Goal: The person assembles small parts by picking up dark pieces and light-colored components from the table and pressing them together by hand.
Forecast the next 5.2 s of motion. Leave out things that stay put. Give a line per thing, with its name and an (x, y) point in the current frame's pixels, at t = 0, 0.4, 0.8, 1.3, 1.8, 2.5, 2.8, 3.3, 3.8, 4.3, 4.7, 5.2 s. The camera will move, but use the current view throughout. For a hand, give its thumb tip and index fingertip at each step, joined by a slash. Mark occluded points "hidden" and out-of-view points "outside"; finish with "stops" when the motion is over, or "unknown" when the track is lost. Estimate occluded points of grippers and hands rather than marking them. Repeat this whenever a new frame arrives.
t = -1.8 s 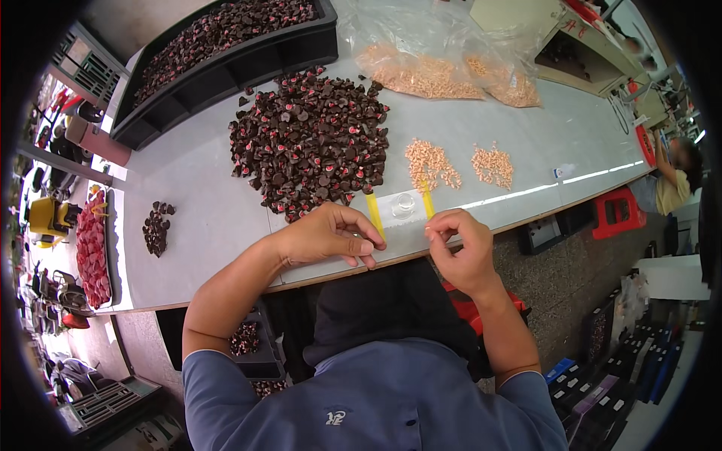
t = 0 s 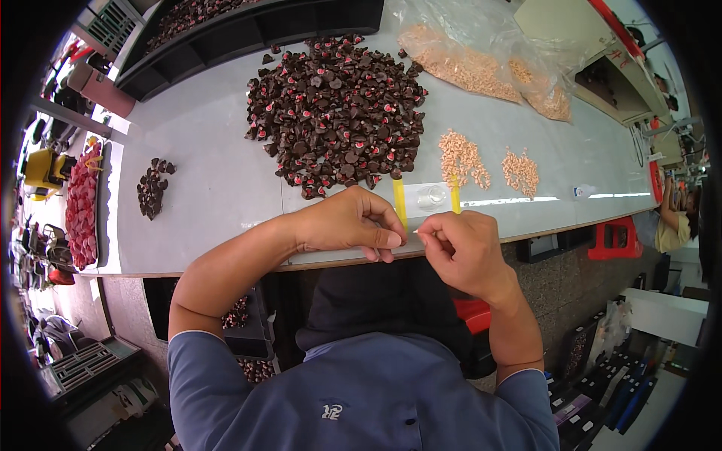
small dark brown cone-shaped piece: hidden (400, 232) (402, 230) (401, 220) (395, 222) (385, 224) (387, 226) (389, 229) hidden hidden hidden hidden
tiny beige plastic insert: (415, 231) (413, 229) (412, 226) (409, 224) (401, 222) hidden hidden hidden hidden hidden hidden hidden
left hand: (400, 242)/(401, 241) (399, 238)/(406, 232) (399, 235)/(408, 228) (397, 225)/(406, 216) (394, 225)/(400, 216) (383, 227)/(388, 219) (387, 227)/(391, 218) (389, 231)/(395, 223) (396, 239)/(398, 238) stops
right hand: (425, 235)/(429, 234) (458, 199)/(460, 196) (456, 198)/(460, 195) (422, 223)/(424, 222) (412, 227)/(413, 228) (532, 205)/(535, 201) (524, 195)/(528, 194) (521, 193)/(524, 194) (420, 231)/(426, 229) (409, 234)/(412, 231) (410, 238)/(412, 235) (408, 239)/(414, 238)

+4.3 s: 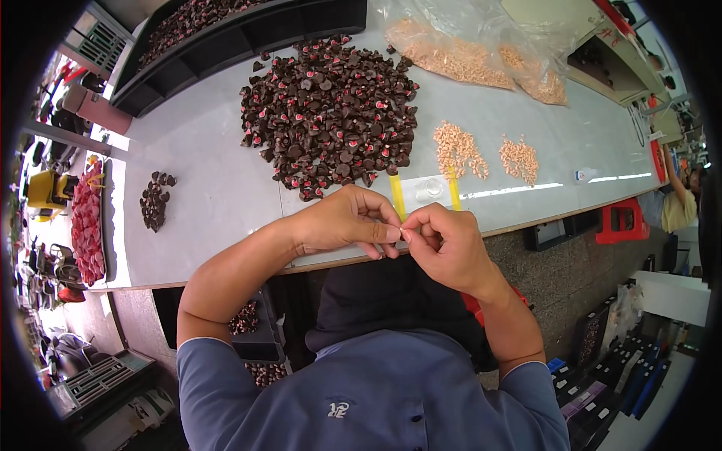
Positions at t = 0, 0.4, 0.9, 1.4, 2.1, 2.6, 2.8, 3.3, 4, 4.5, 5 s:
small dark brown cone-shaped piece: hidden hidden hidden (400, 237) (397, 229) (395, 231) (397, 227) (377, 236) hidden hidden hidden
tiny beige plastic insert: (402, 230) (402, 235) (403, 234) (414, 223) (429, 207) (409, 221) (401, 226) hidden hidden hidden hidden
left hand: (399, 234)/(398, 233) (397, 235)/(397, 234) (399, 234)/(399, 235) (401, 238)/(406, 234) (400, 227)/(409, 224) (397, 229)/(403, 225) (396, 225)/(401, 224) (368, 228)/(372, 227) (248, 153)/(235, 123) (206, 167)/(189, 149) (187, 160)/(167, 138)
right hand: (409, 230)/(412, 227) (411, 234)/(412, 230) (409, 235)/(415, 234) (458, 194)/(459, 191) (444, 206)/(444, 204) (413, 222)/(417, 222) (414, 217)/(424, 206) (379, 225)/(398, 207) (503, 168)/(510, 170) (498, 168)/(507, 168) (498, 166)/(505, 166)

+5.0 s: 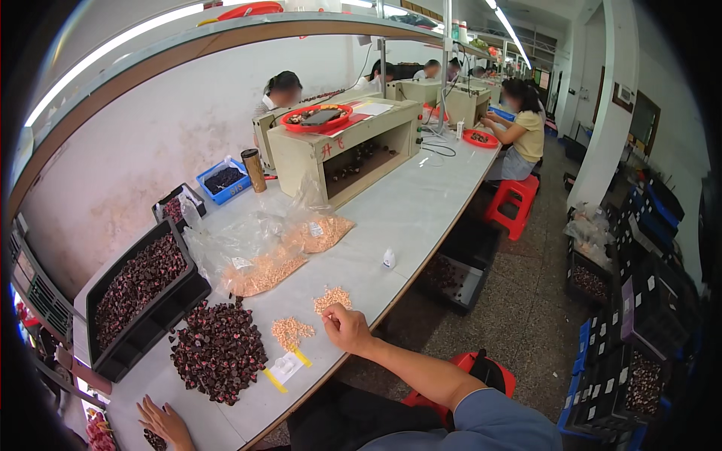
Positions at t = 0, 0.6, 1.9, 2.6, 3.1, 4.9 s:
left hand: (163, 410)/(143, 396) (204, 419)/(180, 412) (200, 425)/(182, 421) (205, 429)/(192, 428) (208, 432)/(200, 432) (208, 428)/(199, 427)
right hand: (326, 317)/(329, 314) (322, 313)/(326, 312) (350, 390)/(354, 379) (312, 354)/(307, 344) (328, 357)/(321, 350) (322, 366)/(317, 355)

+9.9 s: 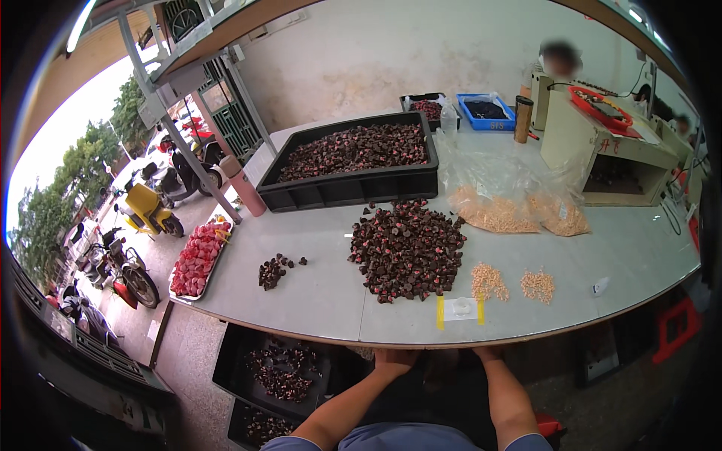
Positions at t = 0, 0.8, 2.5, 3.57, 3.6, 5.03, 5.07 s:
left hand: (424, 348)/(418, 332) (426, 353)/(414, 336) (422, 351)/(419, 341) (422, 347)/(416, 336) (421, 347)/(416, 336) (375, 367)/(356, 364) (374, 367)/(358, 365)

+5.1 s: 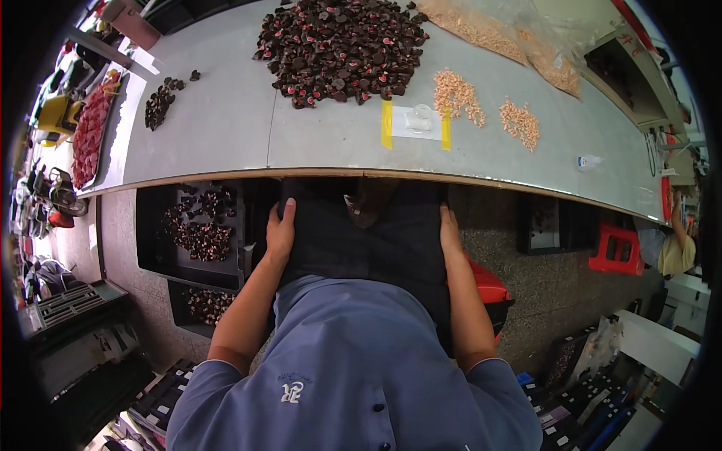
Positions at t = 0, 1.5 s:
left hand: (294, 201)/(277, 199) (370, 206)/(353, 172)
right hand: (442, 202)/(440, 206) (423, 188)/(453, 167)

